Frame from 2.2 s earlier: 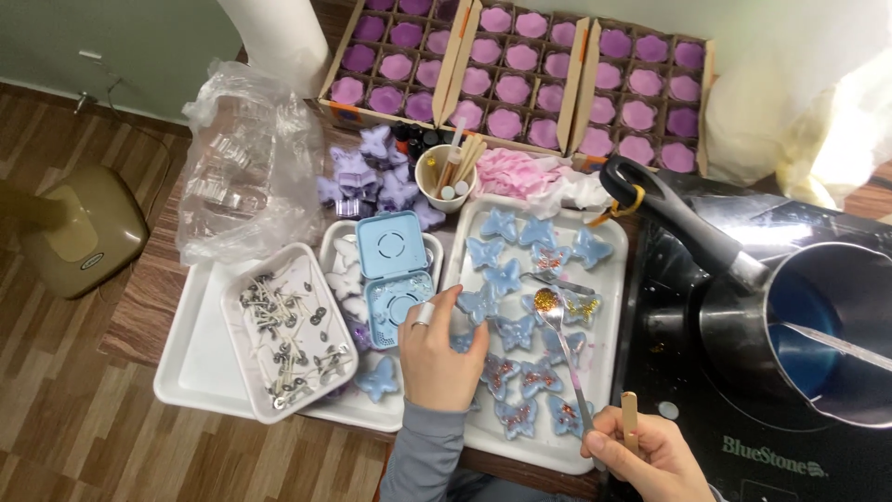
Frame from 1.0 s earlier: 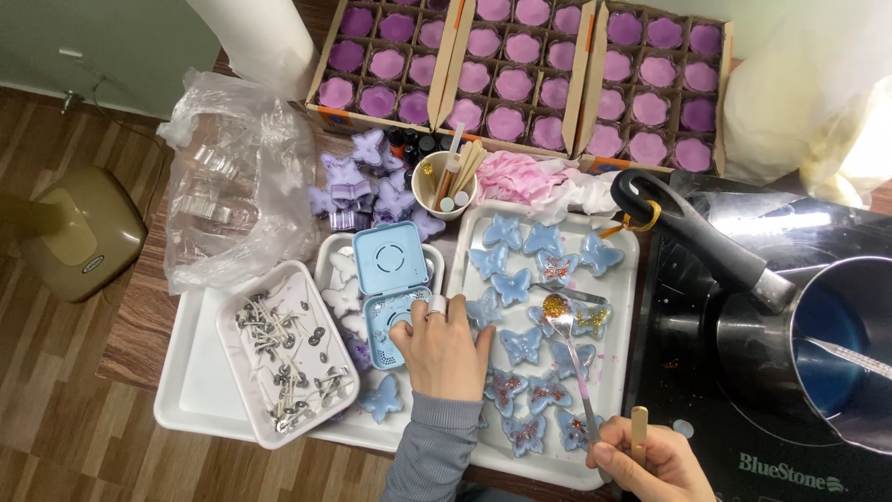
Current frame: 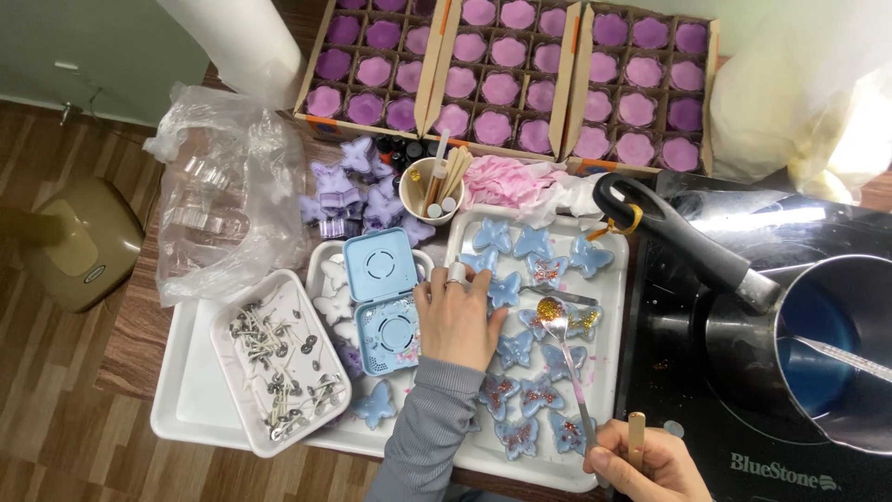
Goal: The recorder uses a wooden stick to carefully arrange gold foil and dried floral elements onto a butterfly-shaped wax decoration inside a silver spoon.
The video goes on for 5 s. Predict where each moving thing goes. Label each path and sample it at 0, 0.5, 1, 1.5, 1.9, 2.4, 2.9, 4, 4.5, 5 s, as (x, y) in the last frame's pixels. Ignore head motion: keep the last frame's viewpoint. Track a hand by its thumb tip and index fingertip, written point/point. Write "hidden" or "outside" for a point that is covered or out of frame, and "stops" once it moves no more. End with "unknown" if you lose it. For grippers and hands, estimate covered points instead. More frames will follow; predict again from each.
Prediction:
long silver spoon with gold glitter: (571, 368) (572, 375) (572, 377) (575, 379) (593, 384) (688, 395) (699, 415) (671, 474) (677, 477) (676, 479)
flat wooden stick: (636, 441) (640, 453) (643, 458) (648, 463) (668, 469) outside outside (735, 481) (743, 442) (717, 442)
blue wax butterfly: (505, 290) (505, 290) (505, 290) (504, 292) (508, 302) (652, 389) (677, 406) (694, 424) stops
left hand: (503, 314)/(485, 273) (501, 314)/(487, 276) (502, 317)/(493, 278) (502, 314)/(497, 278) (511, 319)/(496, 283) (649, 412)/(648, 370) (667, 427)/(671, 387) (686, 493)/outside (687, 501)/outside outside
right hand: (597, 449)/(595, 466) (601, 460)/(606, 482) (603, 464)/(608, 488) (606, 472)/(611, 491) (624, 479)/(627, 498) (713, 498)/outside outside outside/(720, 483) (770, 473)/(770, 442) (758, 483)/(755, 453)

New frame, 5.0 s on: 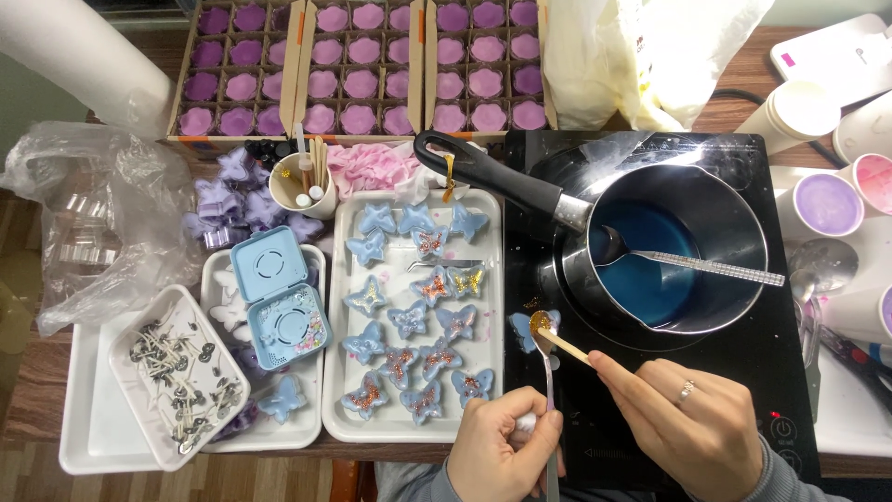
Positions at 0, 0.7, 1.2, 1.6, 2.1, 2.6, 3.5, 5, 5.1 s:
right hand: (613, 379)/(600, 352) (611, 380)/(593, 351) (613, 369)/(600, 344) (609, 376)/(595, 346) (608, 377)/(594, 347) (615, 378)/(601, 350) (620, 375)/(615, 354) (624, 378)/(621, 367) (624, 373)/(621, 362)

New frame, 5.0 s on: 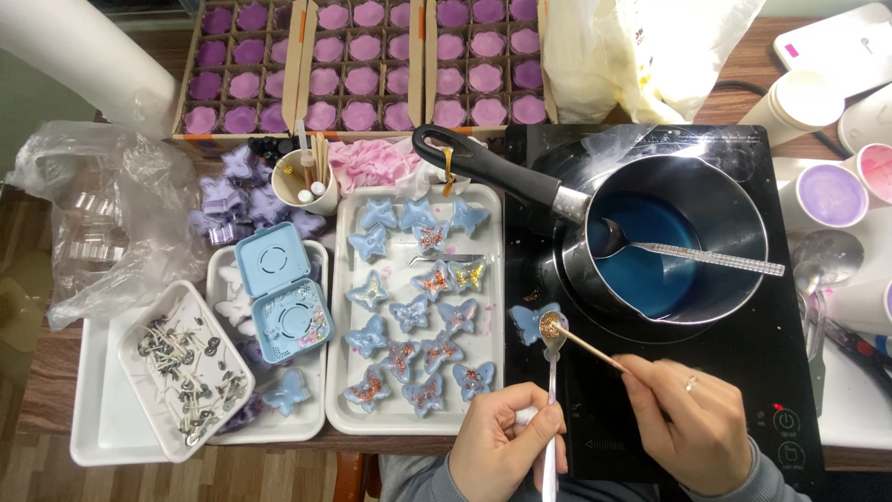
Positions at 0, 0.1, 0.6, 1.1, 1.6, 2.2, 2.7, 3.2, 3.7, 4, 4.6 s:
flat wooden stick: (590, 347) (591, 347) (591, 354) (592, 358) (587, 350) (594, 354) (607, 357) (602, 353) (606, 355) (599, 351) (600, 349)
left hand: (556, 407)/(557, 433) (558, 408)/(557, 436) (555, 411)/(557, 436) (549, 407)/(553, 430) (546, 402)/(550, 425) (549, 405)/(556, 428) (554, 407)/(558, 430) (554, 406)/(561, 429) (554, 405)/(558, 428) (555, 404)/(559, 427) (549, 395)/(554, 414)
right hand: (626, 370)/(623, 359) (626, 365)/(623, 354) (627, 375)/(624, 365) (635, 377)/(629, 365) (625, 371)/(622, 355) (635, 375)/(630, 361) (645, 374)/(643, 362) (640, 373)/(639, 363) (646, 373)/(641, 361) (641, 373)/(639, 361) (638, 372)/(635, 357)

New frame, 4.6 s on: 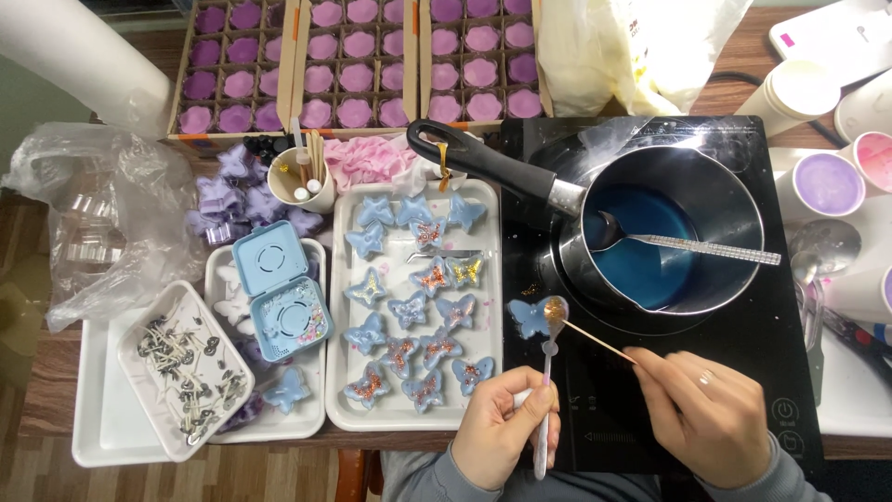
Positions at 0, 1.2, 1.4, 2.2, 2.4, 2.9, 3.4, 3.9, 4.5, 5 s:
long silver spoon with gold glitter: (546, 379) (542, 386) (542, 384) (542, 383) (541, 383) (541, 384) (540, 384) (535, 386) (529, 383) (526, 380)
flat wooden stick: (599, 342) (593, 363) (583, 360) (579, 363) (577, 360) (579, 357) (583, 361) (568, 360) (562, 356) (557, 351)
left hand: (548, 388)/(554, 408) (543, 397)/(548, 421) (542, 394)/(547, 419) (542, 392)/(547, 417) (541, 392)/(548, 413) (540, 391)/(546, 414) (539, 394)/(545, 420) (534, 396)/(539, 421) (528, 394)/(534, 417) (523, 386)/(532, 405)
right hand: (638, 364)/(635, 349) (631, 381)/(630, 365) (622, 381)/(617, 364) (612, 385)/(610, 370) (611, 381)/(609, 367) (615, 377)/(614, 364) (620, 379)/(617, 367) (607, 379)/(601, 367) (599, 375)/(596, 362) (594, 373)/(590, 360)

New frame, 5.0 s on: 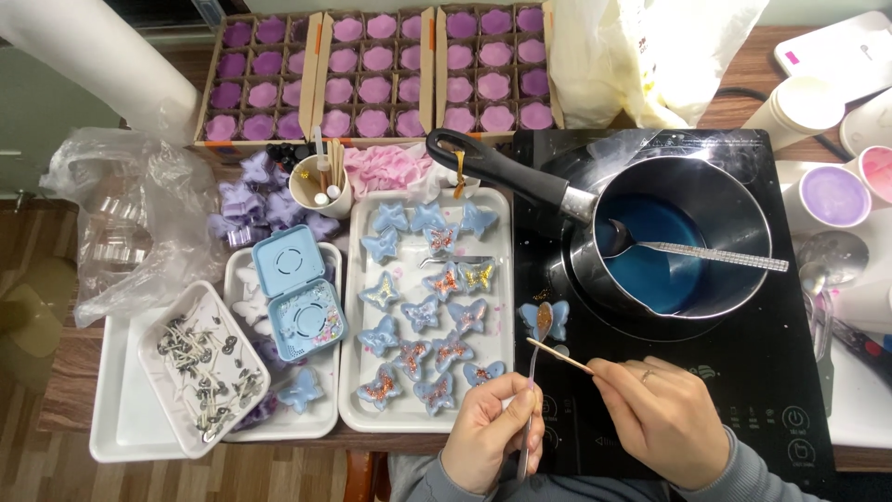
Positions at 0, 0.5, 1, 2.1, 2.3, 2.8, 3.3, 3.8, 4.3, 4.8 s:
flat wooden stick: (562, 357) (561, 351) (562, 350) (577, 349) (584, 350) (577, 351) (580, 349) (593, 339) (598, 342) (590, 339)
left hand: (528, 391)/(537, 410) (529, 386)/(538, 406) (527, 384)/(536, 404) (536, 392)/(545, 412) (536, 391)/(543, 409) (543, 392)/(549, 415) (542, 390)/(549, 414) (547, 396)/(553, 413) (550, 396)/(552, 416) (551, 399)/(553, 423)
right hand: (598, 379)/(594, 366) (594, 373)/(593, 359) (602, 375)/(596, 359) (609, 374)/(608, 357) (619, 371)/(617, 358) (615, 377)/(611, 360) (615, 376)/(614, 359) (628, 366)/(617, 340) stops

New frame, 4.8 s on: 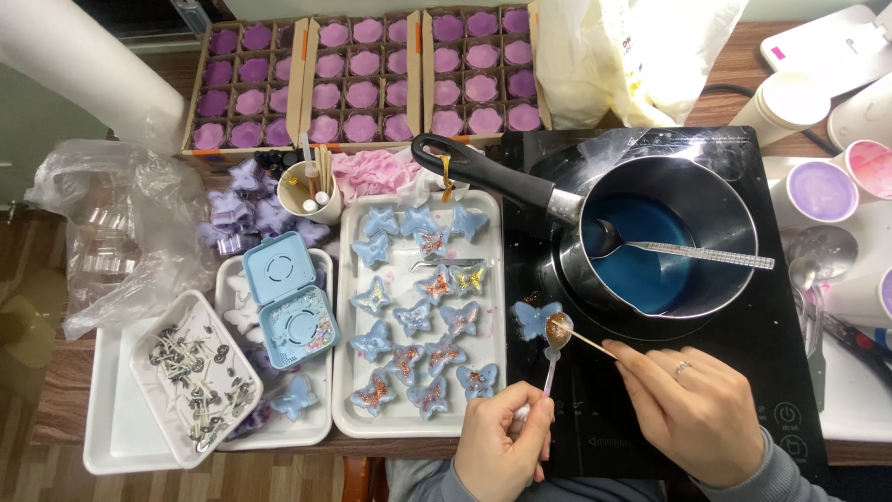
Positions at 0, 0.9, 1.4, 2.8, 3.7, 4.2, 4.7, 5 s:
long silver spoon with gold glitter: (546, 388) (539, 389) (535, 381) (532, 380) (529, 381) (530, 379) (538, 381) (542, 380)
left hand: (549, 401)/(551, 425) (535, 392)/(540, 419) (530, 383)/(536, 411) (524, 381)/(531, 411) (521, 379)/(528, 407) (520, 377)/(529, 405) (535, 391)/(544, 416) (544, 395)/(546, 410)

